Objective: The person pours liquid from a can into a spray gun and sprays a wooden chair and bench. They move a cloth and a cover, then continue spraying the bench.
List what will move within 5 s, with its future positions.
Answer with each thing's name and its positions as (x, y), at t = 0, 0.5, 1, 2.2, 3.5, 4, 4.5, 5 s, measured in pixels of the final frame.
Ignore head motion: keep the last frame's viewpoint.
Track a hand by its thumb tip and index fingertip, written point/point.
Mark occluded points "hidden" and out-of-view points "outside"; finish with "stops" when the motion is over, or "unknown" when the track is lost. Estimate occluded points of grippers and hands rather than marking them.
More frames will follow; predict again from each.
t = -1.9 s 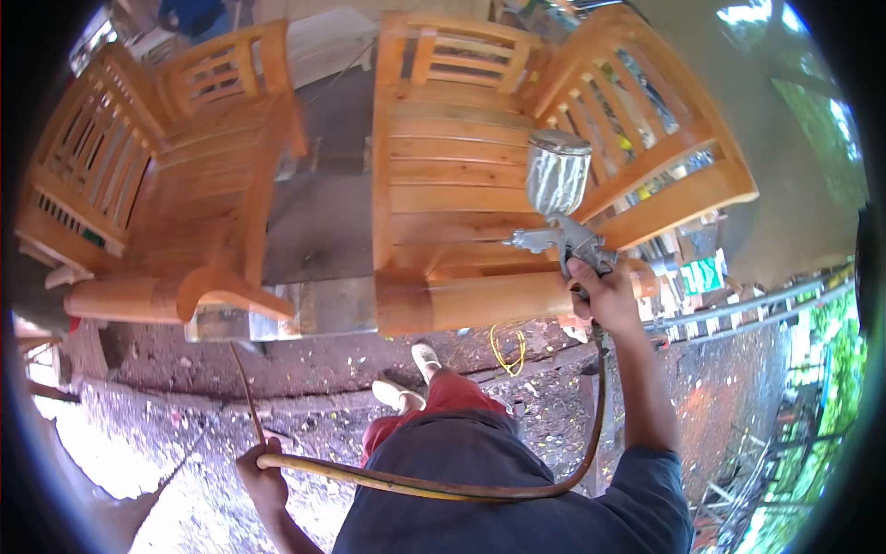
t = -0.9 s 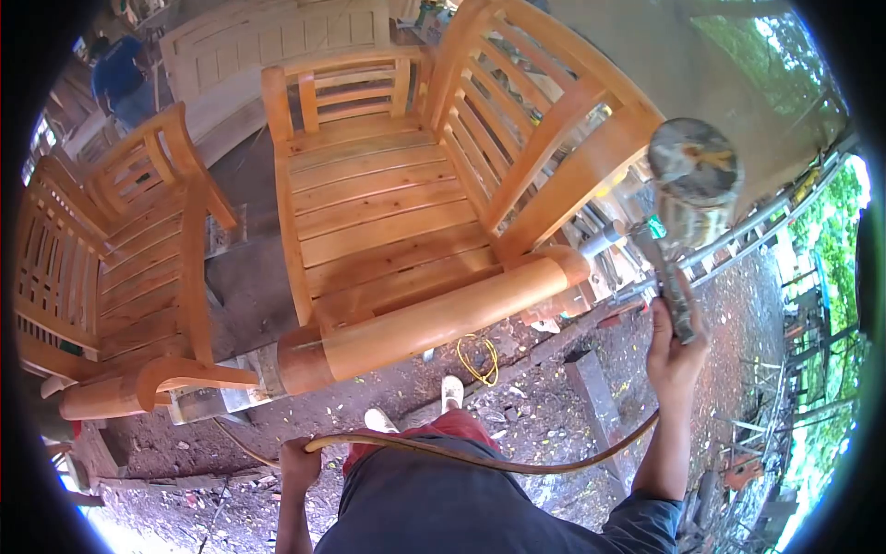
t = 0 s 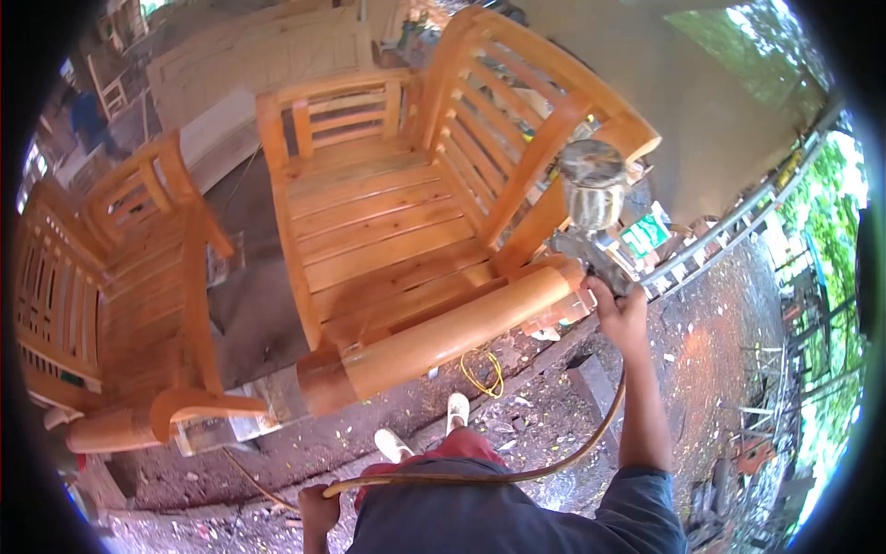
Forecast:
metal spray gun with cup: (592, 229) (763, 265) (649, 294) hidden hidden hidden hidden hidden
long tan air hose: (464, 478) (513, 468) (508, 483) (399, 431) hidden hidden hidden (446, 412)
left hand: (338, 485)/(333, 495) (359, 459)/(349, 467) (366, 457)/(356, 467) (373, 450)/(367, 450) unknown
right hand: (595, 285)/(598, 281) (735, 314)/(727, 323) (655, 354)/(664, 332) (776, 287)/(764, 286) unknown

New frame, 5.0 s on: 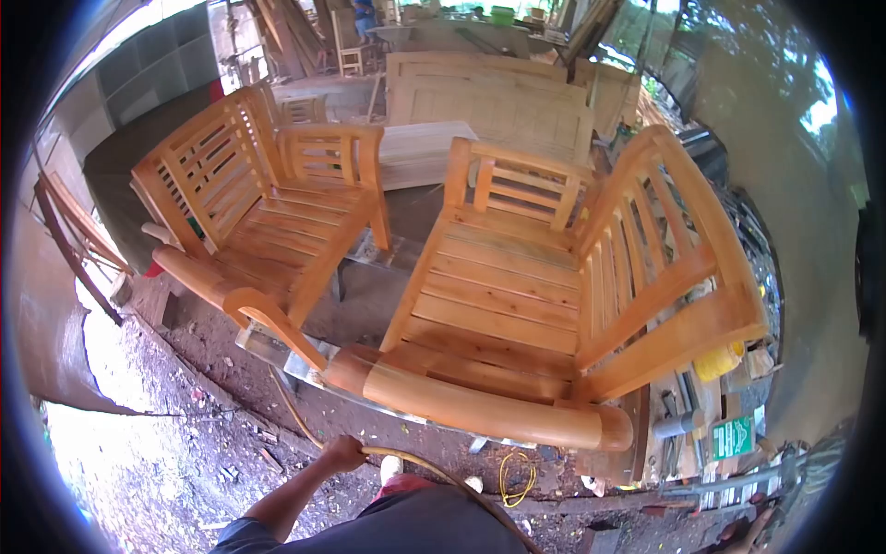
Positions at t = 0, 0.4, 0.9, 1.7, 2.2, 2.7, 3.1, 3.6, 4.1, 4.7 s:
metal spray gun with cup: hidden hidden hidden (787, 293) (751, 262) (698, 262) (671, 282) (638, 300) (626, 309) (685, 248)
long tan air hose: (429, 467) (519, 521) (541, 531) (602, 490) (571, 456) (570, 459) (558, 475) (539, 485) (526, 491) (546, 448)
left hand: (366, 457)/(361, 455) (395, 476)/(392, 476) (448, 485)/(433, 490) (509, 500)/(500, 507) (483, 528)/(475, 533) (488, 527)/(482, 535) (486, 532)/(479, 537) (473, 538)/(470, 536) (461, 549)/(458, 547) (493, 519)/(488, 518)
right hand: (771, 503)/(777, 499) (796, 494)/(789, 484) (807, 477)/(798, 473) (781, 309)/(774, 312) (743, 274)/(735, 279) (690, 272)/(688, 278) (661, 291)/(660, 296) (629, 307)/(625, 312) (618, 314)/(613, 322) (676, 257)/(671, 262)

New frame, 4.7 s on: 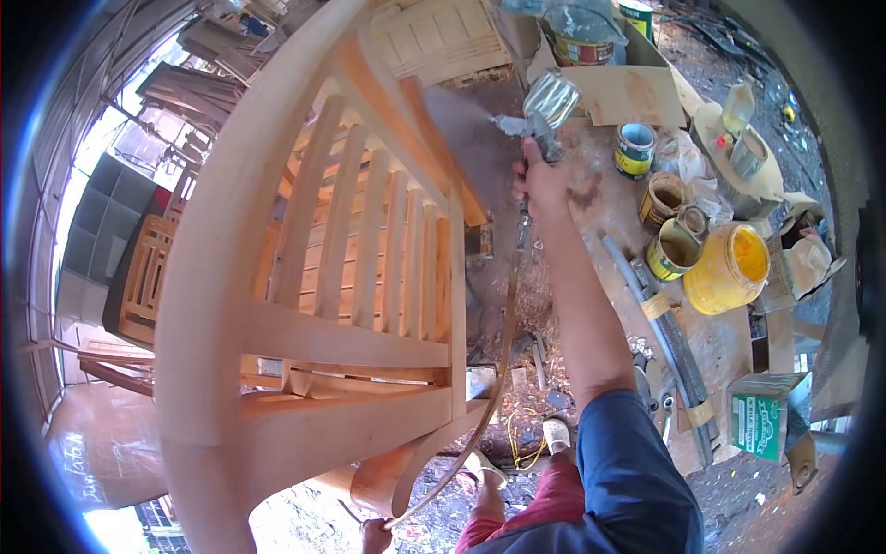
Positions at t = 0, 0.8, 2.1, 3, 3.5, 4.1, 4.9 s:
metal spray gun with cup: (543, 119) (518, 218) (549, 428) (528, 431) (593, 374) (730, 353) (672, 239)
long tan air hose: (473, 440) (514, 501) (430, 527) (441, 526) (441, 514) (496, 503) (586, 490)
small gray plastic cup: (640, 386) (640, 386) (640, 386) (736, 362) (738, 357) hidden hidden
left hand: (389, 525)/(389, 523) (375, 507)/(371, 518) (533, 513)/(533, 491) (537, 496)/(526, 505) (569, 468)/(566, 456) (661, 471)/(656, 418) (465, 524)/(460, 525)
right hand: (527, 145)/(523, 159) (541, 270)/(553, 263) (508, 496)/(524, 460) (758, 366)/(780, 337) (724, 375)/(748, 341) (702, 395)/(690, 356) (667, 295)/(664, 302)

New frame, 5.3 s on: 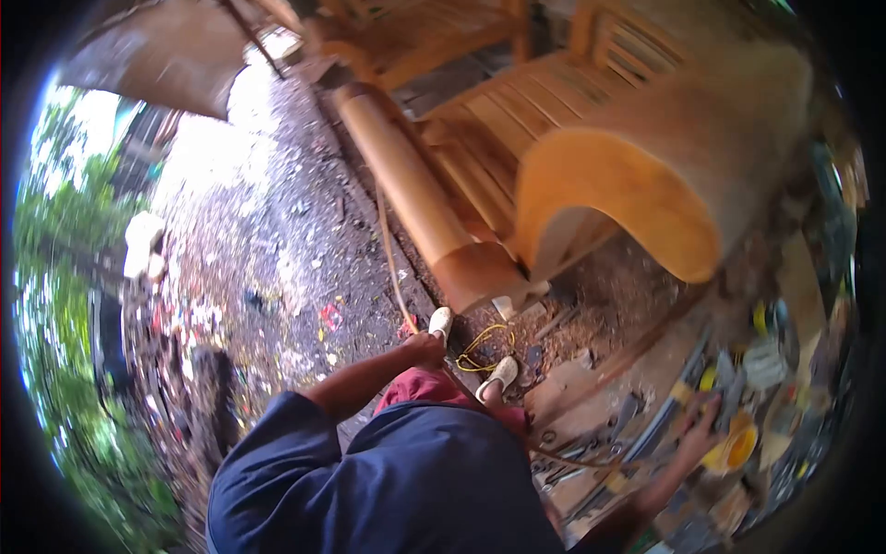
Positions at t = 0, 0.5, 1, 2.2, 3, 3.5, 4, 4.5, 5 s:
metal spray gun with cup: (745, 374) (755, 371) (683, 371) (720, 406) (702, 427) (642, 464) (665, 469) (665, 470) (667, 479)
long tan air hose: (395, 277) (397, 268) (491, 424) (378, 261) (347, 214) (443, 335) (449, 345) (411, 291) (421, 289)
left hand: (440, 368)/(436, 359) (449, 363)/(445, 358) (435, 359)/(431, 354) (424, 336)/(422, 330) (388, 263)/(388, 260) (388, 246)/(385, 246) (391, 256)/(387, 251) (386, 260)/(387, 252) (393, 258)/(394, 253)
right hand: (718, 397)/(708, 397) (732, 382)/(733, 380) (658, 411)/(657, 407) (683, 443)/(675, 440) (625, 440)/(629, 438) (613, 460)/(600, 428) (622, 460)/(607, 443) (621, 460)/(615, 462) (624, 472)/(616, 463)

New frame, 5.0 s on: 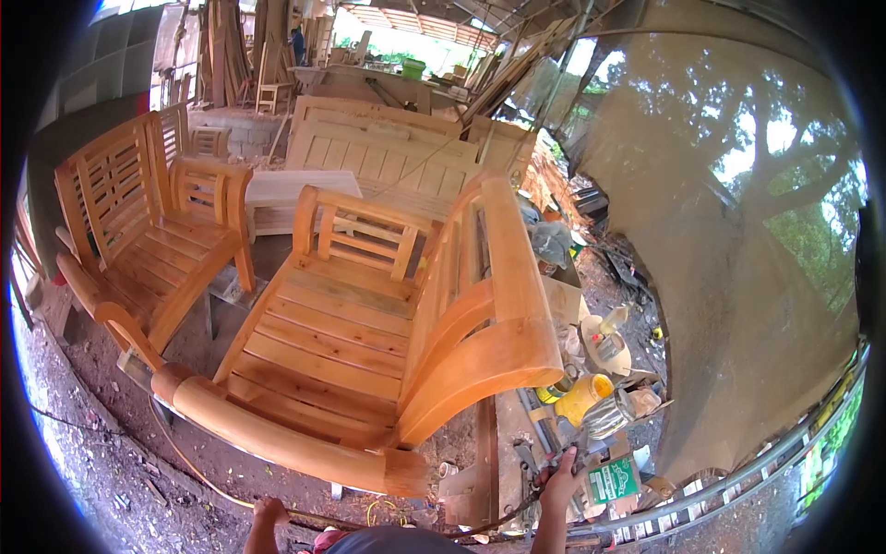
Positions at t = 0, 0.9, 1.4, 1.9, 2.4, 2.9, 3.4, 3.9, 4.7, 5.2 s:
metal spray gun with cup: (592, 429) (605, 431) (578, 441) (462, 542) (441, 524) (324, 545) (136, 361) (76, 293) (30, 264) hidden
long tan air hose: (325, 521) (322, 526) (298, 518) (234, 483) (220, 497) (186, 473) (158, 456) (110, 418) (63, 398) hidden
left hand: (284, 515)/(277, 510) (287, 526)/(284, 522) (265, 514)/(263, 513) (178, 435)/(174, 436) (170, 450)/(165, 447) (154, 438)/(152, 433) (146, 444)/(144, 438) (134, 434)/(137, 433) (73, 382)/(75, 389) unknown
right hand: (575, 450)/(566, 455) (573, 456)/(571, 460) (557, 462)/(549, 459) (439, 539)/(421, 528) (410, 527)/(413, 518) (301, 540)/(296, 534) (107, 384)/(124, 385) (60, 328)/(64, 307) unknown

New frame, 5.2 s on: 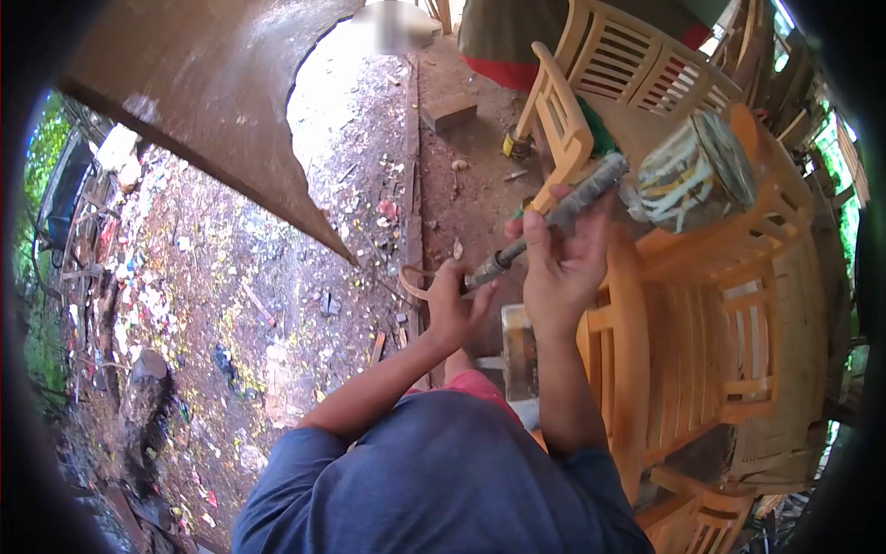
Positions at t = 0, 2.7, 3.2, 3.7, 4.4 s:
metal spray gun with cup: (644, 187) hidden hidden (548, 106) (663, 134)
long tan air hose: (410, 284) hidden (507, 171) (576, 125) (659, 170)

